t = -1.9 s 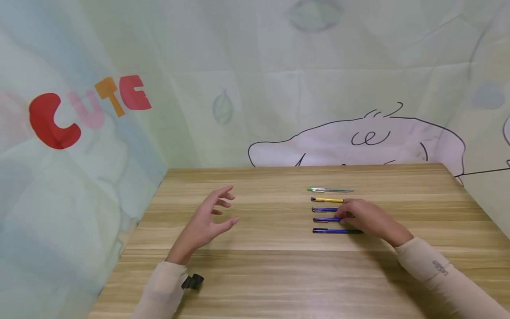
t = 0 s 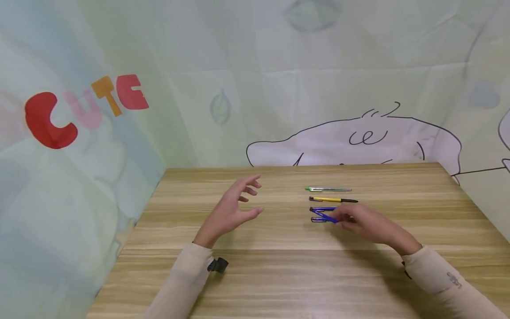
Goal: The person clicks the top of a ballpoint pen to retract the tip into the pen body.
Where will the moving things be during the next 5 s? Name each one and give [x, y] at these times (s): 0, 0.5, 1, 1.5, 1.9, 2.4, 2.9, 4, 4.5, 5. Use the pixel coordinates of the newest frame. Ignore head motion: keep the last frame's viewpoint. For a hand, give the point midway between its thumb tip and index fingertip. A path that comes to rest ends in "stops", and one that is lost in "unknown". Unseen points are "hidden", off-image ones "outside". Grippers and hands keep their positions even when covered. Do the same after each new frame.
blue ballpoint pen: [334, 221] [330, 213] [326, 207] [319, 204] [316, 202] [315, 198] [313, 195] [317, 205] [325, 213] [334, 224]
left hand: [252, 192] [264, 190] [280, 188] [293, 188] [295, 189] [302, 187] [304, 186] [298, 192] [277, 197] [254, 199]
right hand: [325, 223] [318, 216] [314, 210] [308, 206] [304, 204] [303, 200] [301, 198] [305, 207] [313, 215] [325, 225]

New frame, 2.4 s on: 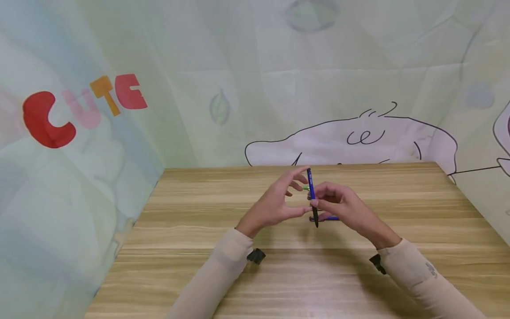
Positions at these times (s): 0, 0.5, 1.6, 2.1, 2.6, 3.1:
blue ballpoint pen: [313, 198] [311, 195] [315, 204] [323, 213] [332, 223] [338, 232]
left hand: [300, 186] [302, 186] [296, 191] [276, 196] [253, 198] [237, 200]
right hand: [301, 200] [299, 197] [303, 206] [311, 214] [323, 224] [329, 232]

